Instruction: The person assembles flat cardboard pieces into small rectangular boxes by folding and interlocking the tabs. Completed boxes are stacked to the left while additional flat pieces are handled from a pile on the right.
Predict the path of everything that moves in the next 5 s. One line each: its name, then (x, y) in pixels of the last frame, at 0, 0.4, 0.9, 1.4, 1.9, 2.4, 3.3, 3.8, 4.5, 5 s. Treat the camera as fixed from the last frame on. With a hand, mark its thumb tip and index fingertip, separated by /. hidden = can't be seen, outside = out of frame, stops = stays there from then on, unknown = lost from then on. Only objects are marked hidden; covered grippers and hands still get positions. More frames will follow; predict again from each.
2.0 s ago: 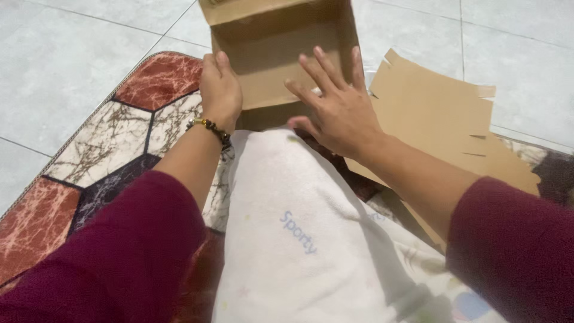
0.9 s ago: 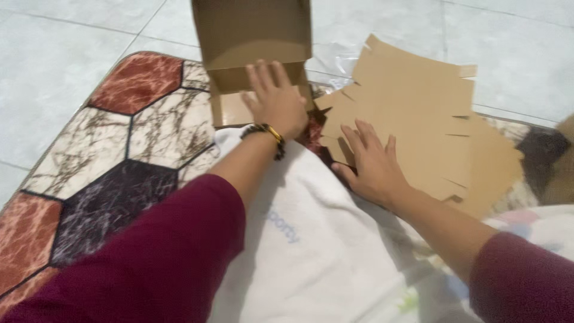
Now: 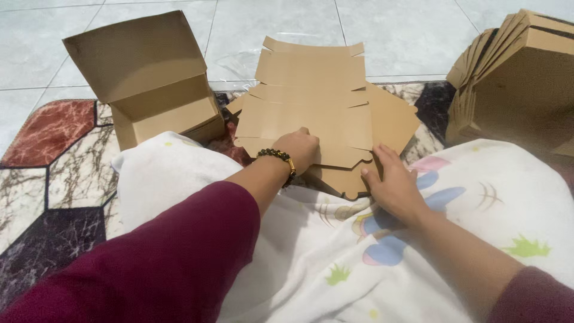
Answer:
brown cardboard box blank with tabs: (307, 103) (308, 99) (311, 105) (305, 101) (306, 112) (305, 109) (314, 85) (313, 84) (294, 40) outside
left hand: (312, 157)/(313, 150) (307, 155)/(311, 151) (307, 155)/(312, 146) (297, 151)/(302, 146) (327, 119)/(326, 130) (313, 139)/(307, 135) (343, 117)/(344, 113) (336, 126)/(332, 121) (334, 94)/(331, 99) (300, 60)/(302, 68)
right hand: (364, 169)/(376, 145) (365, 168)/(379, 144) (380, 159)/(402, 138) (357, 149)/(359, 147) (350, 172)/(328, 138) (353, 182)/(334, 150) (356, 119)/(357, 113) (348, 134)/(357, 129) (348, 107)/(355, 101) (324, 54)/(332, 63)

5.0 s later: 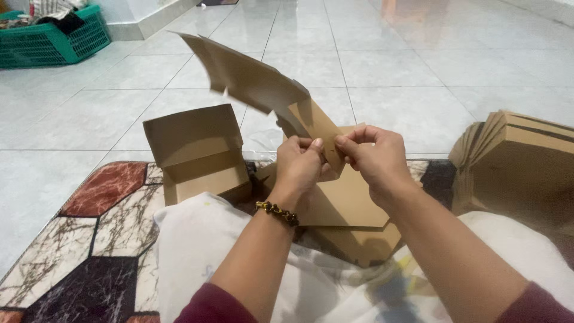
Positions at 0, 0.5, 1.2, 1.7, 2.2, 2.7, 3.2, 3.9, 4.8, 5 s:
brown cardboard box blank with tabs: (283, 99) (297, 105) (300, 122) (355, 107) (367, 129) (370, 133) (358, 133) (353, 131) (319, 149) (327, 134)
left hand: (319, 141)/(320, 146) (325, 139)/(330, 141) (349, 148)/(342, 147) (370, 157)/(367, 153) (364, 151)/(362, 151) (364, 152)/(361, 152) (355, 153)/(356, 147) (351, 151)/(353, 147) (340, 163)/(342, 151) (359, 162)/(355, 152)
right hand: (336, 140)/(342, 146) (351, 140)/(354, 180) (372, 161)/(360, 183) (389, 126)/(380, 135) (376, 153)/(396, 136) (383, 158)/(397, 145) (380, 147)/(384, 143) (368, 148)/(375, 152) (356, 150)/(354, 152) (367, 152)/(364, 160)

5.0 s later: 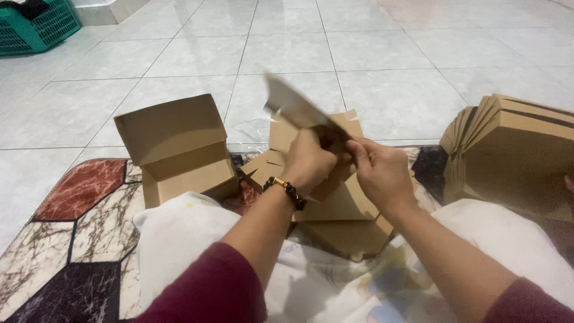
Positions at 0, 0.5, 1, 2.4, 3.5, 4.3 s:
brown cardboard box blank with tabs: (312, 124) (369, 176) (337, 189) (324, 174) (352, 163) (353, 151)
left hand: (346, 152)/(342, 142) (308, 178)/(299, 186) (350, 136)/(337, 142) (348, 149)/(346, 137) (364, 135)/(368, 134) (367, 136)/(363, 141)
right hand: (354, 141)/(351, 149) (436, 131)/(382, 147) (378, 164)/(370, 150) (363, 139)/(367, 144) (376, 136)/(380, 134) (396, 131)/(377, 166)

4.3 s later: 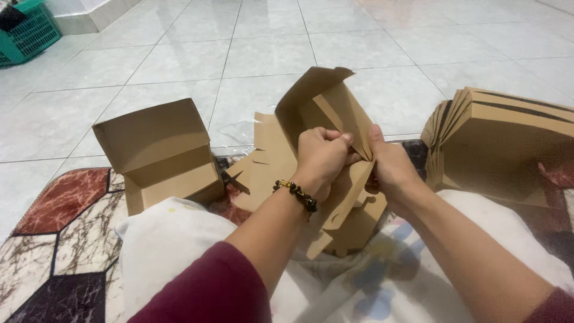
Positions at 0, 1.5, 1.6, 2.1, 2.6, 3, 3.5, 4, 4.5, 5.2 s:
brown cardboard box blank with tabs: (336, 148) (353, 164) (354, 164) (353, 165) (345, 166) (343, 169) (334, 172) (310, 144) (324, 184) (319, 231)
left hand: (349, 133)/(345, 138) (358, 142)/(355, 140) (356, 142)/(353, 138) (353, 141)/(351, 133) (347, 147)/(349, 138) (343, 149)/(342, 144) (349, 155)/(349, 154) (309, 150)/(275, 156) (267, 173)/(269, 181) (291, 201)/(302, 177)
right hand: (377, 127)/(360, 162) (374, 139)/(395, 123) (368, 141)/(394, 123) (366, 142)/(386, 126) (368, 128)/(363, 118) (361, 133)/(356, 136) (354, 139)/(352, 154) (351, 151)/(350, 143) (347, 145)/(366, 105) (344, 197)/(329, 184)

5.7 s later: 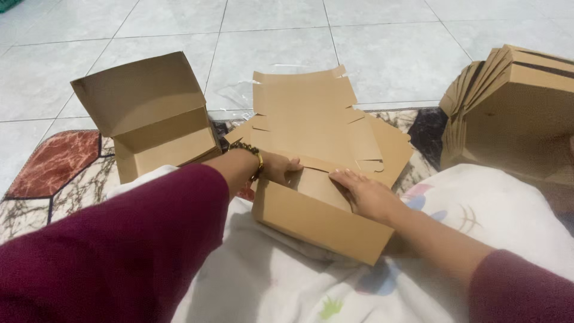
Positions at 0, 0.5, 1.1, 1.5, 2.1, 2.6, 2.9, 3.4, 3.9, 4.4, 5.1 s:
brown cardboard box blank with tabs: (323, 206) (328, 199) (306, 186) (300, 184) (302, 183) (296, 178) (295, 176) (299, 179) (304, 184) (301, 182) (295, 186)
left hand: (289, 198)/(301, 165) (337, 161)/(327, 141) (361, 138)/(352, 142) (347, 141)/(338, 139) (351, 137)/(344, 139) (347, 135)/(341, 138) (344, 133)/(338, 134) (338, 133)/(338, 127) (344, 141)/(345, 138) (340, 139)/(340, 140) (357, 137)/(354, 144)
right hand: (345, 194)/(333, 172) (391, 180)/(391, 169) (376, 155)/(382, 134) (370, 138)/(369, 135) (365, 133)/(364, 134) (356, 131)/(354, 130) (358, 134)/(359, 127) (357, 140)/(360, 134) (357, 150)/(362, 142) (360, 145)/(357, 132) (352, 152)/(338, 154)

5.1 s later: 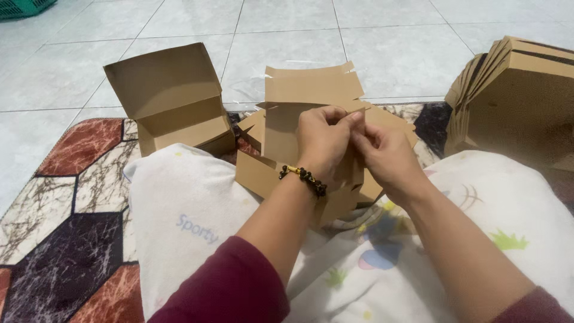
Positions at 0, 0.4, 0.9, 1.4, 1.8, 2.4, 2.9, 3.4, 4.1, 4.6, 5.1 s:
brown cardboard box blank with tabs: (300, 160) (303, 143) (307, 96) (343, 121) (336, 107) (323, 98) (319, 94) (318, 92) (317, 83) (299, 94) (311, 87)
left hand: (358, 114)/(356, 121) (368, 93)/(367, 92) (383, 97)/(353, 116) (295, 157)/(291, 153) (358, 155)/(355, 152) (352, 143)/(347, 149) (355, 143)/(352, 147) (358, 140)/(354, 145) (352, 133)/(353, 137) (356, 130)/(355, 130) (363, 137)/(355, 133)
right hand: (353, 127)/(341, 131) (358, 139)/(346, 136) (361, 149)/(356, 132) (389, 148)/(381, 143) (375, 144)/(367, 138) (369, 150)/(366, 152) (363, 146)/(364, 148) (360, 143)/(362, 147) (369, 135)/(368, 135) (362, 134)/(364, 133) (366, 138)/(369, 136)

